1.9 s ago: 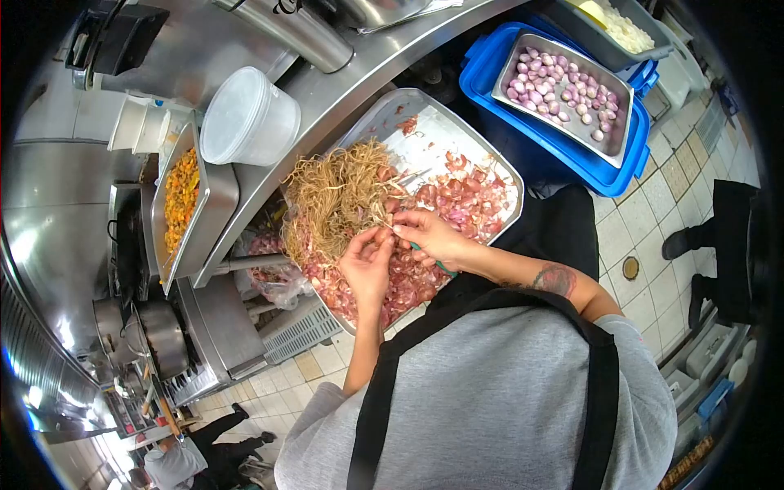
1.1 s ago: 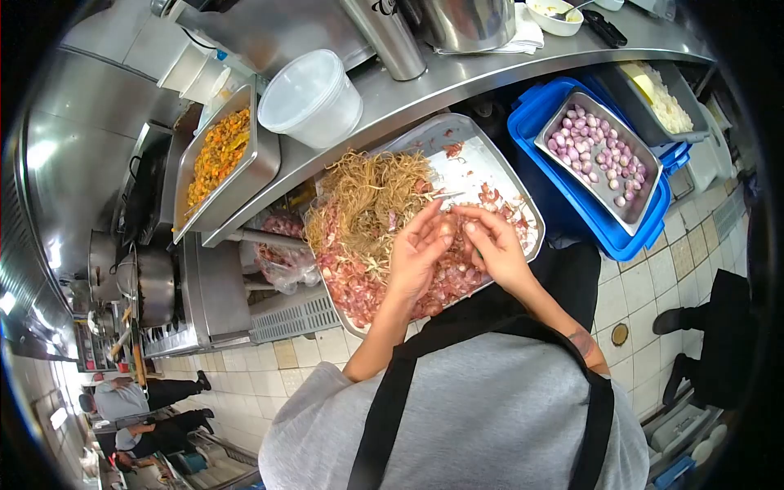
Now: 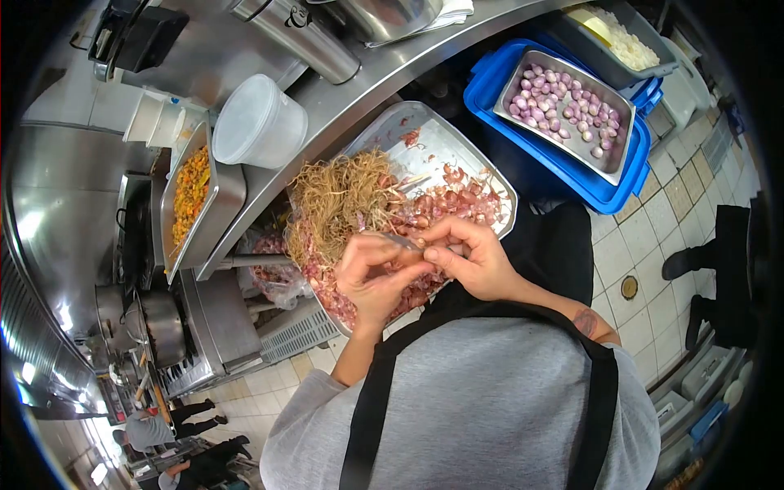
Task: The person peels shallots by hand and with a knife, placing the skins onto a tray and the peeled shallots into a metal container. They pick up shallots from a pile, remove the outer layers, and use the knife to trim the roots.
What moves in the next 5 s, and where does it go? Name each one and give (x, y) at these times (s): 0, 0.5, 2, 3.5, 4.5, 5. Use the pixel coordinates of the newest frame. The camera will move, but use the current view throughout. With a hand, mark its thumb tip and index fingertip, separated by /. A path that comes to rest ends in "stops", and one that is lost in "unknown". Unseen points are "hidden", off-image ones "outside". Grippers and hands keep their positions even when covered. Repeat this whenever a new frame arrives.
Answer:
small purple shallot: (414, 249) (396, 228) (413, 251) (411, 242) (410, 247) (406, 236)
green-handled paring knife: (431, 249) (441, 207) (433, 246) (433, 237) (432, 240) (433, 248)
left hand: (421, 262)/(397, 252) (395, 238)/(392, 208) (419, 264)/(410, 232) (418, 256)/(404, 226) (414, 260)/(398, 234) (412, 254)/(397, 222)
right hand: (432, 255)/(418, 241) (445, 217)/(434, 199) (434, 254)/(415, 234) (436, 244)/(417, 229) (431, 247)/(416, 224) (434, 255)/(416, 227)

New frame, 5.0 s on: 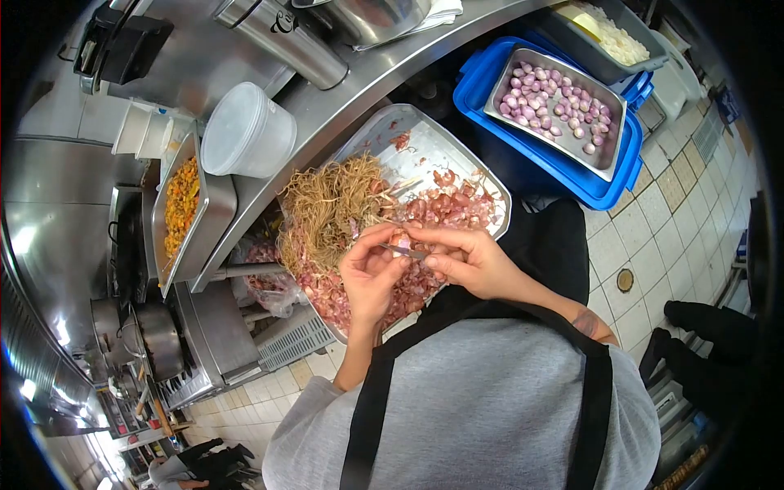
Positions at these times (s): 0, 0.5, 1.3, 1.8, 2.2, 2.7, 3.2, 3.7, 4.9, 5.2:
green-handled paring knife: (429, 255) (437, 249) (440, 244) (430, 246) (433, 245) (440, 234) (436, 247) (434, 249) (431, 246) (433, 242)
left hand: (407, 261)/(391, 230) (409, 264)/(391, 234) (410, 260)/(393, 230) (414, 261)/(400, 235) (415, 265)/(399, 230) (397, 241)/(397, 213) (413, 251)/(405, 220) (418, 262)/(413, 225) (408, 249)/(397, 220) (412, 252)/(401, 222)
right hand: (430, 262)/(410, 234) (441, 249)/(417, 234) (438, 253)/(415, 229) (434, 253)/(419, 234) (436, 245)/(419, 237) (443, 241)/(426, 225) (437, 257)/(418, 234) (432, 255)/(413, 236) stops

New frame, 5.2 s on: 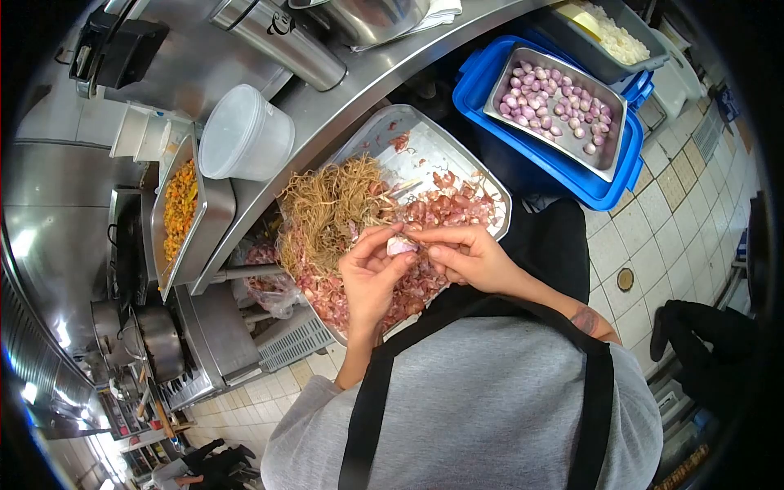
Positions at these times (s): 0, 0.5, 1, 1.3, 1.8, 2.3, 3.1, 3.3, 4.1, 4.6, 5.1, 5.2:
small purple shallot: (402, 246) (405, 247) (400, 248) (406, 257) (401, 252) (400, 251) (392, 239) (391, 242) (387, 239) (389, 234) (400, 235) (398, 231)
green-handled paring knife: (432, 246) (438, 254) (436, 258) (435, 255) (435, 261) (432, 252) (427, 251) (427, 254) (448, 220) (432, 237) (447, 216) (455, 213)
left hand: (412, 256)/(400, 227) (413, 261)/(397, 229) (410, 263)/(395, 234) (413, 271)/(399, 243) (409, 267)/(397, 239) (410, 263)/(398, 239) (399, 253)/(384, 226) (400, 255)/(381, 228) (386, 256)/(376, 220) (393, 244)/(378, 223) (388, 240)/(396, 221) (384, 235)/(392, 216)
right hand: (433, 260)/(413, 243) (439, 253)/(416, 240) (433, 266)/(413, 236) (436, 263)/(415, 245) (435, 271)/(414, 244) (434, 259)/(415, 243) (432, 262)/(412, 236) (432, 260)/(414, 239) (450, 224)/(435, 206) (440, 250)/(421, 215) (450, 225)/(435, 200) (458, 220)/(447, 190)

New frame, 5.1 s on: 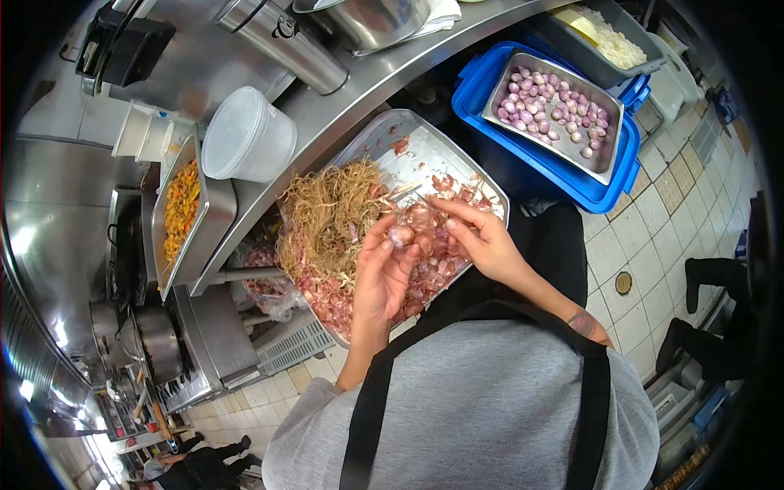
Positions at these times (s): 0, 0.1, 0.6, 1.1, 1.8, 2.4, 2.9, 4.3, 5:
green-handled paring knife: (446, 217) (454, 214) (446, 230) (436, 238) (438, 244) (437, 248) (457, 225) (450, 237) (437, 246)
left hand: (388, 240)/(396, 221) (385, 235)/(393, 217) (393, 243)/(391, 229) (400, 242)/(390, 221) (407, 254)/(396, 226) (406, 257)/(395, 229) (406, 248)/(396, 214) (416, 251)/(403, 218) (407, 246)/(393, 225)
right hand: (449, 225)/(434, 201) (457, 220)/(446, 191) (448, 237)/(433, 209) (441, 249)/(425, 220) (443, 255)/(422, 236) (440, 254)/(418, 237) (458, 222)/(439, 203) (451, 231)/(430, 215) (437, 254)/(422, 227)

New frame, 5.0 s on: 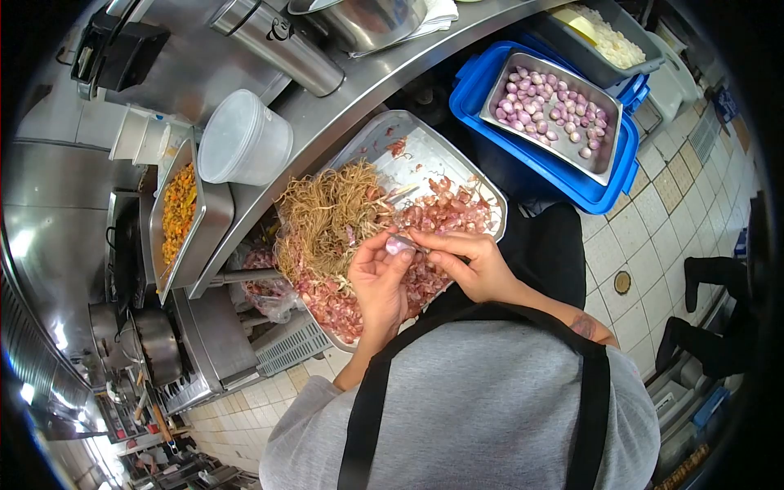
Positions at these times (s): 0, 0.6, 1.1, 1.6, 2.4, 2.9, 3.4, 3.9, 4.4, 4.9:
green-handled paring knife: (434, 251) (443, 220) (428, 250) (428, 257) (444, 229) (429, 276) (429, 270) (446, 232) (439, 242) (429, 260)
left hand: (404, 251)/(390, 230) (399, 247)/(391, 212) (393, 249)/(379, 216) (401, 256)/(380, 227) (397, 249)/(388, 212) (406, 273)/(382, 241) (406, 278)/(385, 248) (407, 264)/(398, 223) (391, 253)/(381, 220) (404, 262)/(385, 237)
right hand: (434, 258)/(418, 232) (449, 228)/(436, 209) (434, 260)/(417, 232) (429, 265)/(411, 240) (445, 241)/(430, 217) (429, 280)/(408, 249) (431, 276)/(410, 257) (450, 233)/(431, 217) (440, 255)/(423, 225) (433, 270)/(413, 245)

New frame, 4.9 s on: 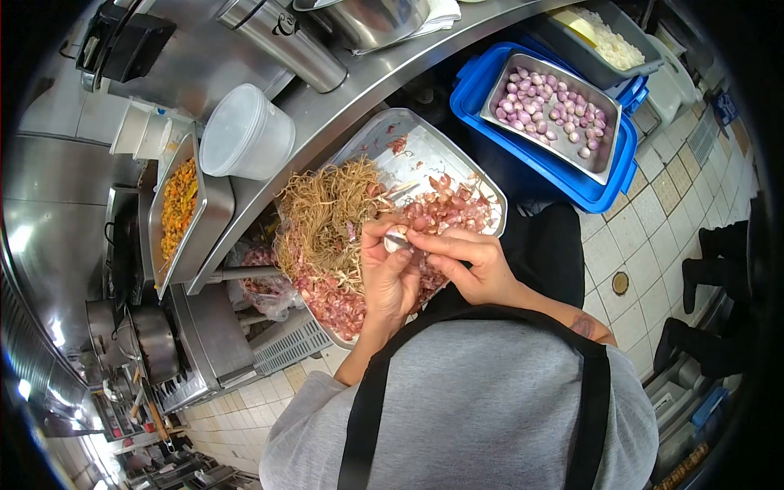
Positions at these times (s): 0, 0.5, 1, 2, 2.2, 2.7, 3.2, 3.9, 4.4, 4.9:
green-handled paring knife: (431, 252) (454, 225) (433, 251) (433, 246) (446, 233) (443, 228) (438, 248) (434, 250) (449, 241) (432, 250)
left hand: (406, 254)/(388, 230) (405, 258)/(396, 215) (409, 256)/(395, 219) (405, 249)/(395, 212) (408, 256)/(403, 214) (403, 242)/(390, 205) (410, 257)/(401, 223) (406, 247)/(391, 216) (404, 250)/(392, 218) (407, 254)/(393, 223)
right hand: (435, 263)/(416, 237) (456, 225)/(436, 202) (439, 257)/(419, 230) (437, 252)/(418, 226) (449, 232)/(428, 215) (447, 241)/(431, 213) (443, 253)/(420, 235) (438, 258)/(419, 230) (448, 233)/(427, 218) (439, 257)/(420, 234)

